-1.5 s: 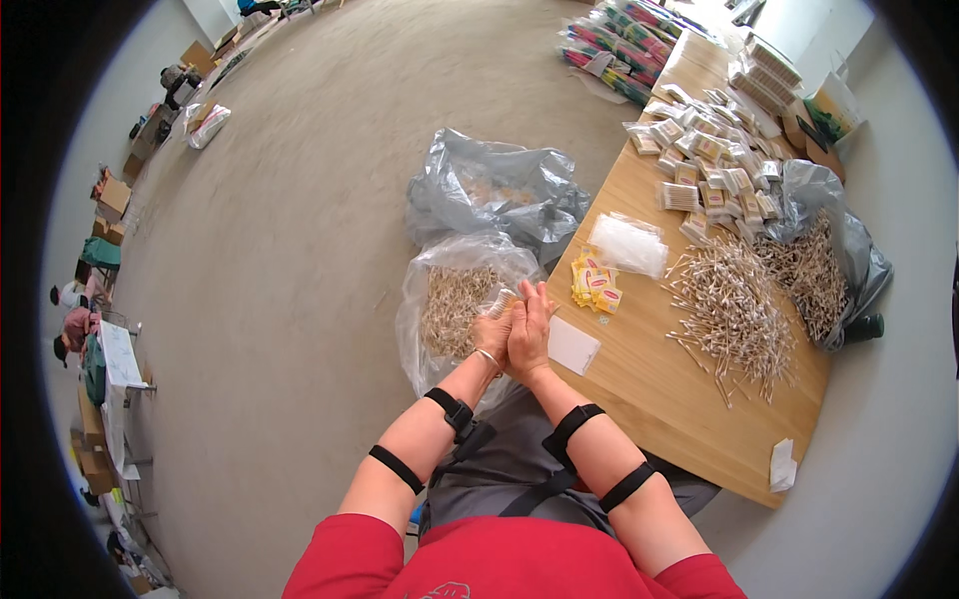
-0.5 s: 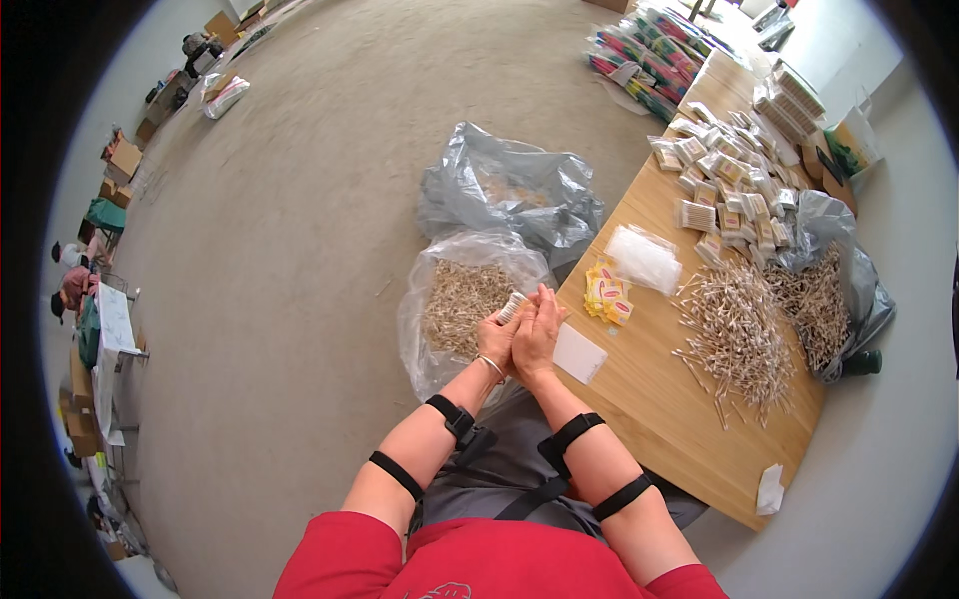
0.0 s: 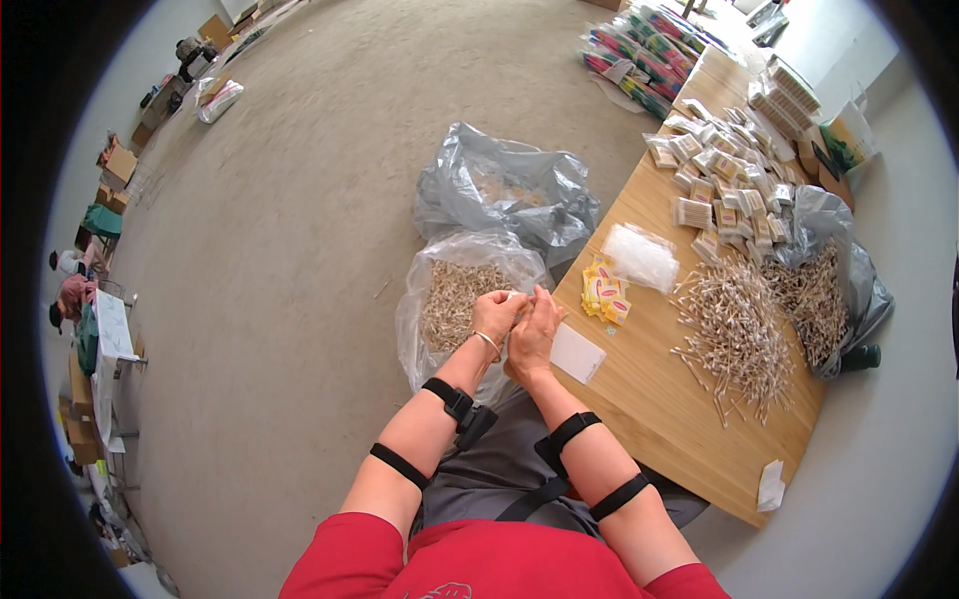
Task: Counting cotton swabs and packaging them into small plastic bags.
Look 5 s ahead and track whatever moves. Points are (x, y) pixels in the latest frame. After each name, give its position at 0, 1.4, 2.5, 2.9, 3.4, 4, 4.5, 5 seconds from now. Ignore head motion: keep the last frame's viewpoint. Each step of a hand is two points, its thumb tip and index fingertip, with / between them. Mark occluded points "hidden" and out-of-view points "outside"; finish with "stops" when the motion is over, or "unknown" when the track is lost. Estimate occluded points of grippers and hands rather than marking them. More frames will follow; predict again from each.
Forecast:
small plastic bag filled with cotton swabs: (520, 305) (517, 306) (539, 312) (614, 363) (621, 425) (641, 422) stops
left hand: (524, 293)/(524, 299) (525, 296)/(530, 303) (540, 296)/(542, 303) (627, 361)/(623, 367) (629, 453)/(643, 440) (648, 442)/(655, 436) (641, 444)/(645, 436) (645, 445)/(652, 433)
right hand: (526, 305)/(536, 286) (528, 310)/(540, 286) (590, 295)/(560, 279) (641, 341)/(640, 343) (616, 411)/(622, 391) (656, 436)/(663, 428) (663, 441)/(675, 440) (659, 434)/(661, 431)

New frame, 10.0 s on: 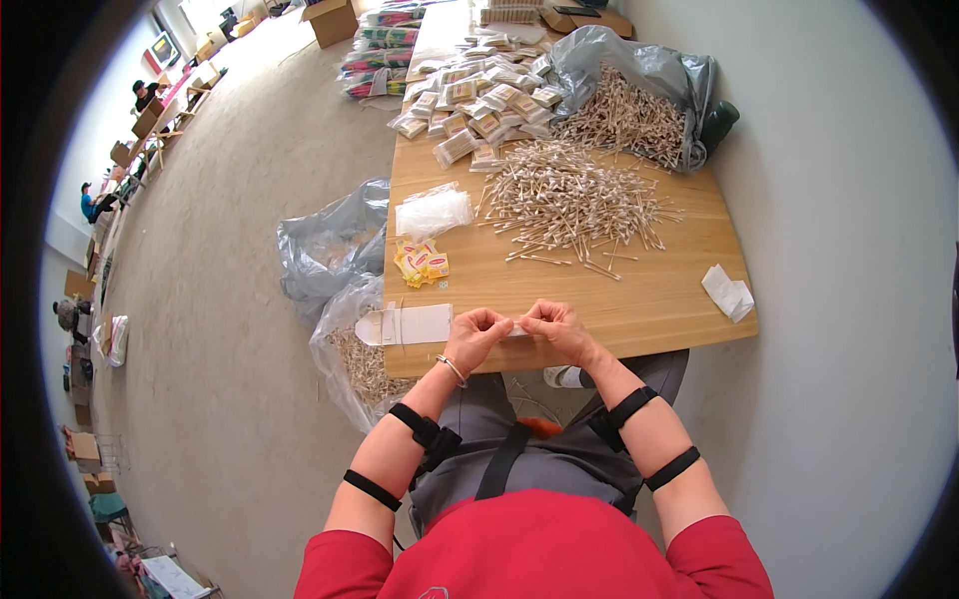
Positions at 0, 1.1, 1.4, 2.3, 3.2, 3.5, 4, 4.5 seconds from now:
small plastic bag filled with cotton swabs: (515, 334) (516, 325) (525, 336) (520, 300) hidden hidden hidden hidden
empty small clear plastic bag: hidden hidden hidden hidden (436, 221) (437, 233) (431, 294) (411, 308)
left hand: (509, 323)/(507, 327) (495, 327)/(499, 309) (504, 338)/(517, 315) (485, 359)/(481, 322) (478, 337)/(471, 325) (475, 334)/(468, 323) (442, 304)/(447, 304) (426, 323)/(412, 317)
right hand: (521, 321)/(525, 326) (532, 320)/(532, 314) (530, 306)/(528, 316) (536, 281)/(536, 290) (458, 237)/(458, 231) (455, 242)/(459, 244) (459, 301)/(460, 309) (425, 309)/(430, 315)

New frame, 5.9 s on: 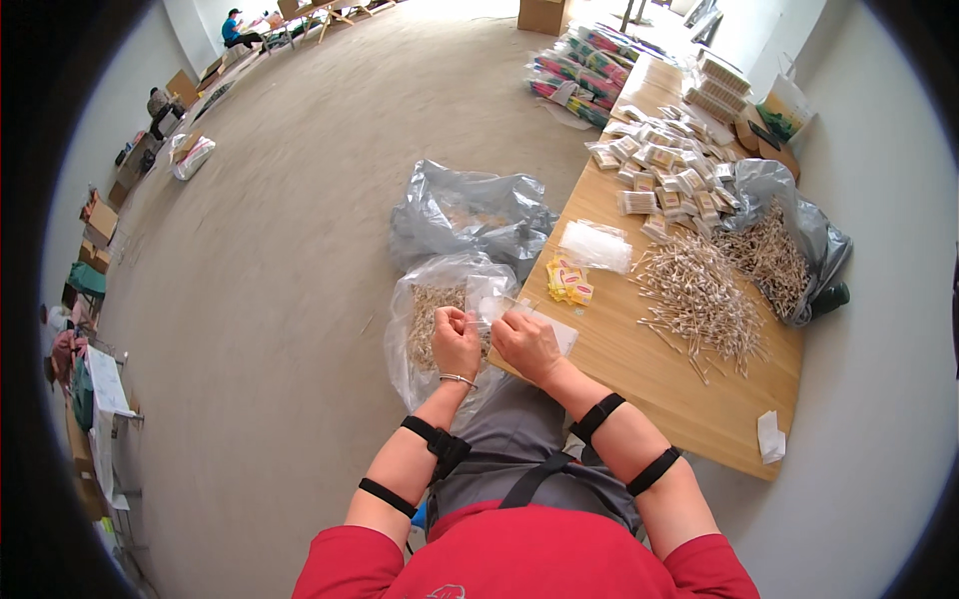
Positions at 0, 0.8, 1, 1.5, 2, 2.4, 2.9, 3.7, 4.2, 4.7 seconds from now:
empty small clear plastic bag: (485, 314) (466, 281) (467, 282) (462, 280) (468, 279) (465, 282) (465, 281) (473, 290) (474, 298) (482, 301)
left hand: (472, 312)/(460, 317) (463, 301)/(461, 304) (467, 304)/(462, 308) (465, 304)/(456, 308) (468, 300)/(455, 305) (469, 303)/(455, 308) (466, 300)/(453, 305) (482, 312)/(466, 315) (492, 323)/(477, 321) (498, 325)/(480, 320)
right hand: (497, 334)/(504, 337) (489, 292)/(492, 293) (496, 295)/(497, 297) (500, 283)/(497, 278) (497, 285)/(495, 284) (492, 287)/(491, 288) (491, 289)/(488, 287) (495, 291)/(494, 292) (504, 298)/(506, 301) (509, 298)/(511, 299)

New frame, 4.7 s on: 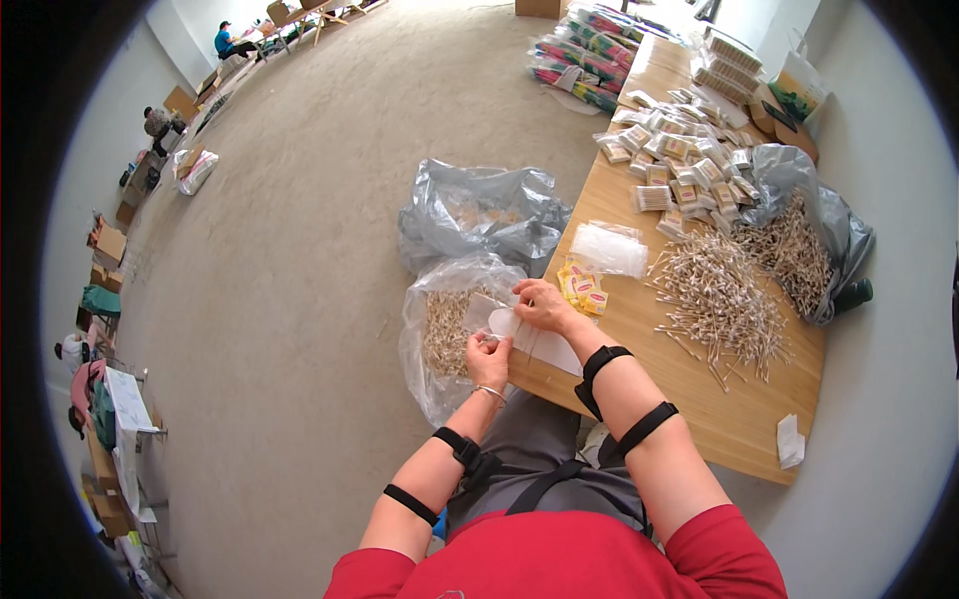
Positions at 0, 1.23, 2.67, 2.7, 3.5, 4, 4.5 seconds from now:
small bunch of cotton swabs: hidden (701, 328) (656, 351) (656, 352) (650, 363) (650, 362) (633, 353)
left hand: (508, 336)/(490, 330) (614, 380)/(628, 344) (635, 357)/(638, 352) (635, 357)/(638, 352) (634, 366)/(642, 344) (637, 361)/(642, 343) (612, 335)/(611, 333)
right hand: (518, 307)/(521, 308) (683, 329)/(708, 305) (680, 359)/(684, 352) (687, 357)/(689, 352) (682, 405)/(688, 396) (687, 363)/(695, 354) (647, 374)/(654, 360)

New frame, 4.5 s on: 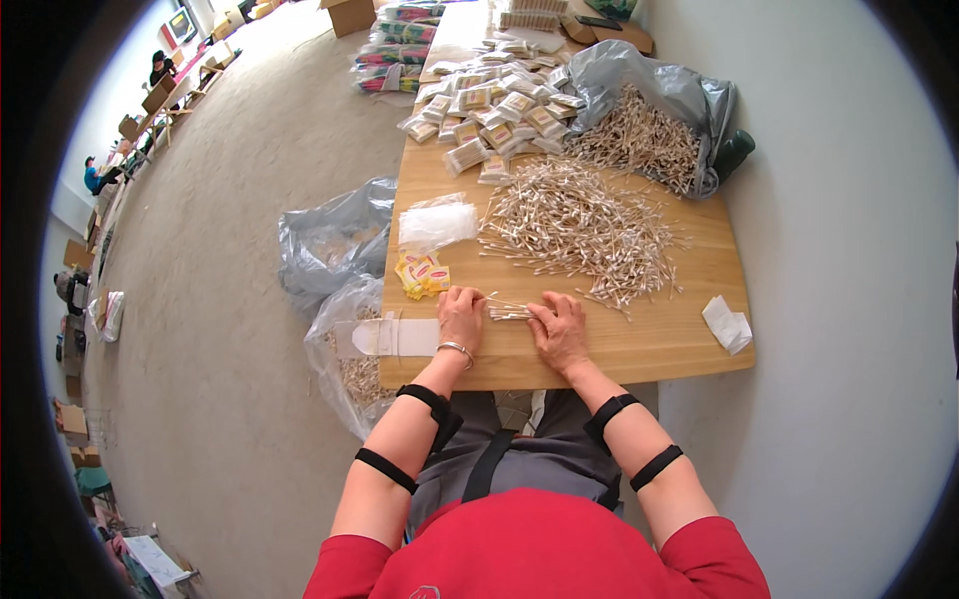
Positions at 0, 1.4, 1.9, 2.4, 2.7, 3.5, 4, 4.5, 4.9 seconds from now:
small bunch of cotton swabs: (508, 310) (529, 310) (524, 314) (535, 308) (529, 310) (513, 299) (513, 310) (512, 321) (515, 304)
left hand: (481, 302)/(480, 300) (522, 325)/(516, 299) (504, 319)/(503, 305) (519, 323)/(518, 298) (521, 323)/(520, 291) (538, 325)/(514, 276) unknown
right hand: (532, 323)/(531, 307) (559, 319)/(556, 286) (548, 318)/(542, 297) (557, 314)/(556, 282) (547, 300)/(547, 270) (550, 313)/(551, 287) stops

